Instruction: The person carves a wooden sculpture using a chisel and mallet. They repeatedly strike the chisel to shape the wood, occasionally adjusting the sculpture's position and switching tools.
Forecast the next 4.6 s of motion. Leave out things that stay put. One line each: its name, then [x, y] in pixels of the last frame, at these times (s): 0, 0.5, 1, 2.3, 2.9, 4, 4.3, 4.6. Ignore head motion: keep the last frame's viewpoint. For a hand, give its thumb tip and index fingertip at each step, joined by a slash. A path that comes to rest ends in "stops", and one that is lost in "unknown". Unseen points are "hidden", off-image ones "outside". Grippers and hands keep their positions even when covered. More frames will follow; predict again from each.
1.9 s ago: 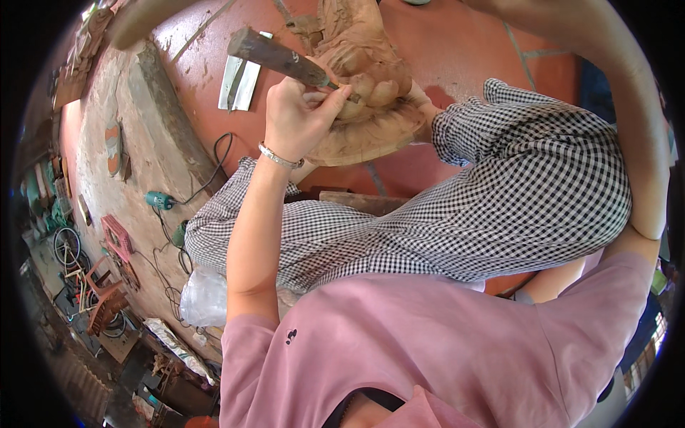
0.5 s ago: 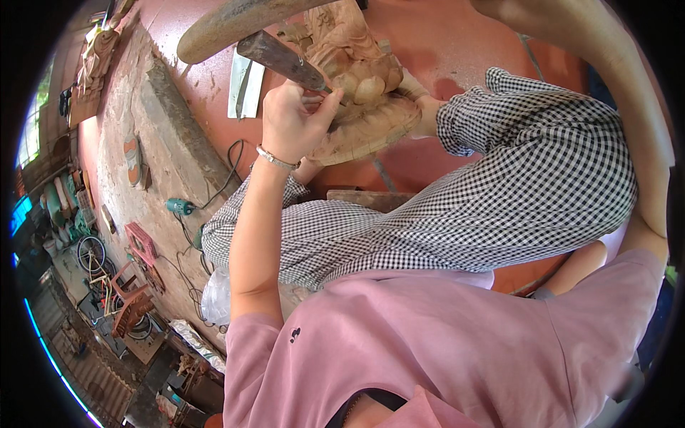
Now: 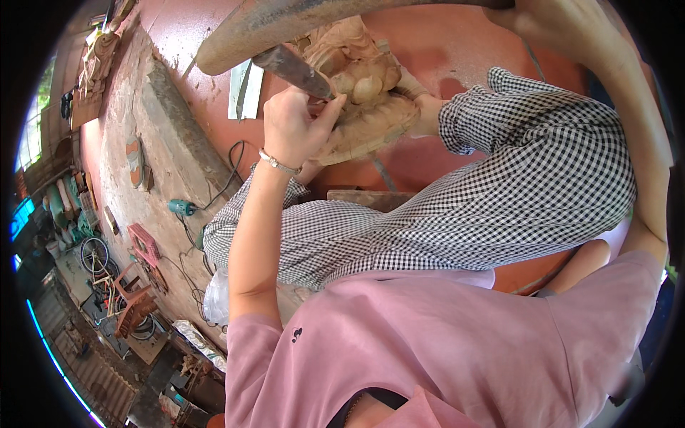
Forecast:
wooden-handled chisel: [301, 74] [281, 77] [291, 79] [297, 93] hidden [296, 109] hidden hidden
dark polished wooden mallet bar: [316, 11] [293, 12] [308, 9] [335, 27] [375, 63] [346, 45] [349, 79] [366, 73]
left hand: [336, 102]/[321, 97] [327, 100]/[314, 95] [331, 102]/[317, 101] [328, 104]/[318, 102] [345, 104]/[330, 101] [324, 105]/[322, 98] [341, 111]/[336, 94] [347, 105]/[342, 87]
right hand: outside [484, 1]/outside [479, 3]/outside [477, 16]/outside [473, 25]/outside [457, 36]/outside [464, 30]/outside [467, 28]/outside

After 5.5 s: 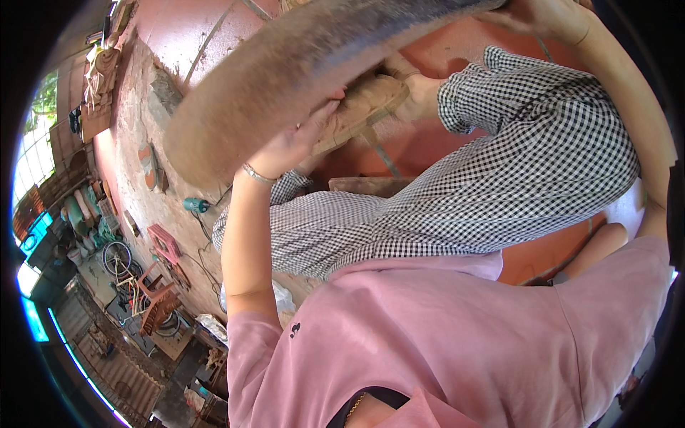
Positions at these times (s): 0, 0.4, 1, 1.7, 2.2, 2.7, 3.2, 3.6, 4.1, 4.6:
wooden-handled chisel: hidden [299, 95] [310, 91] [297, 82] [288, 76] [350, 70] [249, 82] [277, 81] [236, 98] [239, 114]
dark polished wooden mallet bar: [321, 51] [345, 33] [317, 26] [344, 44] [308, 13] [353, 34] outside outside outside outside
left hand: [326, 106]/[328, 91] [318, 92]/[314, 75] [335, 86]/[330, 77] [346, 81]/[338, 70] [329, 75]/[319, 68] [351, 83]/[345, 76] [267, 69]/[245, 57] [313, 83]/[285, 67] [252, 85]/[247, 82] [250, 99]/[254, 98]
right hand: [461, 0]/outside outside outside outside outside outside outside outside outside outside

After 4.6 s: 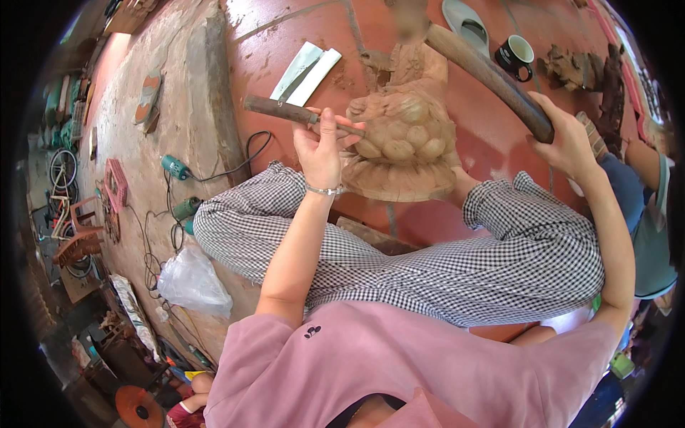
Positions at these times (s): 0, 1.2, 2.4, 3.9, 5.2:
wooden-handled chisel: [303, 116] [366, 134] [196, 146] [195, 158] [347, 118]
dark polished wooden mallet bar: [482, 70] [514, 118] [505, 97] [506, 111] [505, 104]
left hand: [326, 110]/[323, 110] [394, 147]/[387, 138] [206, 142]/[204, 145] [201, 147]/[202, 151] [390, 143]/[381, 139]
right hand: [535, 138]/[527, 94] [571, 178]/[558, 131] [559, 158]/[550, 111] [565, 171]/[556, 130] [560, 167]/[548, 122]

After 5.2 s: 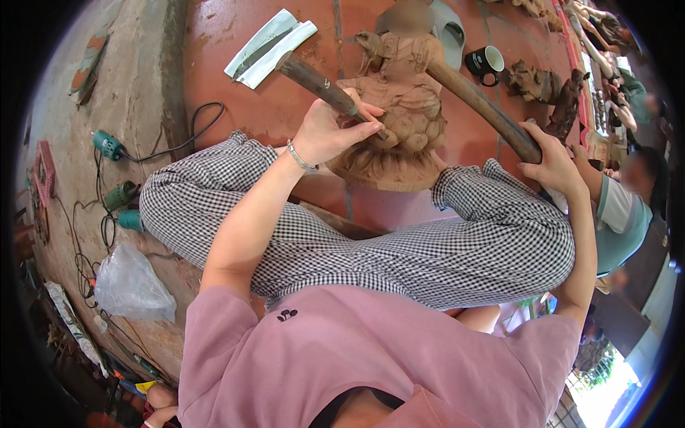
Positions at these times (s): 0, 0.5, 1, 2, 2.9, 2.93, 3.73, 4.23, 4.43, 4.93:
wooden-handled chisel: [332, 94] [345, 91] [371, 85] [408, 126] hidden hidden [352, 128] [342, 99] [345, 95] [348, 84]
dark polished wooden mallet bar: [482, 105] [478, 106] [506, 62] [453, 101] [469, 164] [470, 161] [507, 152] [513, 125] [513, 121] [513, 115]
left hand: [375, 126]/[365, 121] [387, 128]/[376, 123] [390, 130]/[382, 118] [401, 138]/[398, 127] [392, 154]/[398, 133] [389, 152]/[396, 132] [373, 134]/[372, 129] [368, 120]/[360, 111] [365, 118]/[361, 110] [359, 106]/[356, 98]
right hand: [524, 165]/[519, 127] [523, 161]/[516, 122] [538, 138]/[535, 70] [543, 165]/[537, 107] [524, 168]/[523, 130] [522, 168]/[520, 130] [501, 150]/[499, 132] [497, 136]/[493, 105] [498, 132]/[492, 104] [499, 129]/[494, 105]

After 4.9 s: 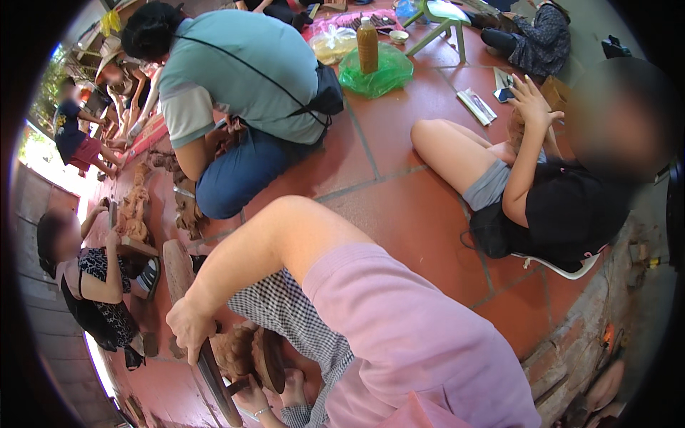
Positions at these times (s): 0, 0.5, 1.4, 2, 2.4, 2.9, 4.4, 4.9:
wooden-handled chisel: [238, 386] [234, 385] [232, 390] [254, 383] [255, 388] [256, 395] [248, 358] [241, 354]
dark polished wooden mallet bar: [194, 334] [189, 328] [183, 327] [218, 319] [229, 313] [237, 316] [189, 310] [181, 319]
left hand: [249, 375]/[245, 378] [247, 376]/[237, 378] [247, 375]/[237, 377] [258, 371]/[254, 374] [272, 372]/[259, 369] [262, 376]/[258, 375] [258, 343]/[260, 343] [250, 340]/[253, 339]
right hand: [206, 337]/[196, 357] [203, 331]/[194, 349] [198, 325]/[191, 340] [209, 321]/[199, 340] [212, 326]/[205, 353] [224, 320]/[194, 342] [192, 318]/[176, 333] [195, 322]/[178, 334]

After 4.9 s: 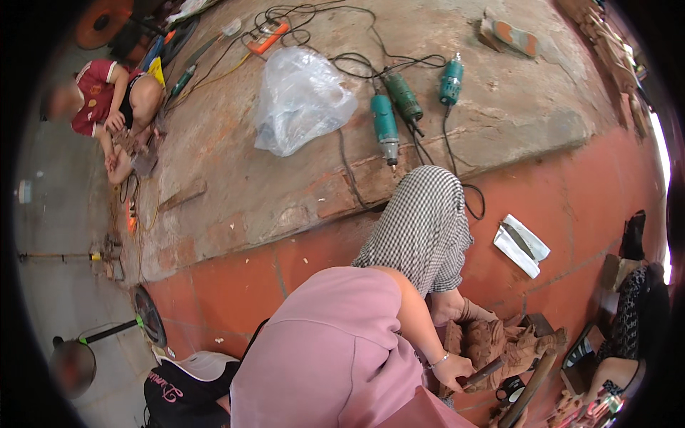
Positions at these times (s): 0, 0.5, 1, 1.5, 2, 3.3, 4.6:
wooden-handled chisel: [478, 376] [519, 292] [334, 142] [342, 151] [342, 151] [342, 151] [330, 148]
dark polished wooden mallet bar: [531, 387] [541, 378] [547, 366] [580, 338] [315, 122] [327, 259] [327, 259]
rough brown wooden mallet bar: [182, 196] [182, 196] [182, 196] [182, 196] [182, 196] [187, 193] [567, 384]
left hand: [457, 395]/[458, 387] [507, 332]/[504, 330] [336, 162]/[328, 165] [393, 228]/[401, 225] [333, 222]/[329, 183] [210, 192]/[209, 180] [341, 139]/[329, 127]
right hand: [495, 420]/[526, 403] [493, 415]/[523, 400] [499, 409]/[530, 394] [519, 398]/[556, 382] [537, 343]/[567, 297] [580, 393]/[591, 386] [534, 407]/[562, 386]

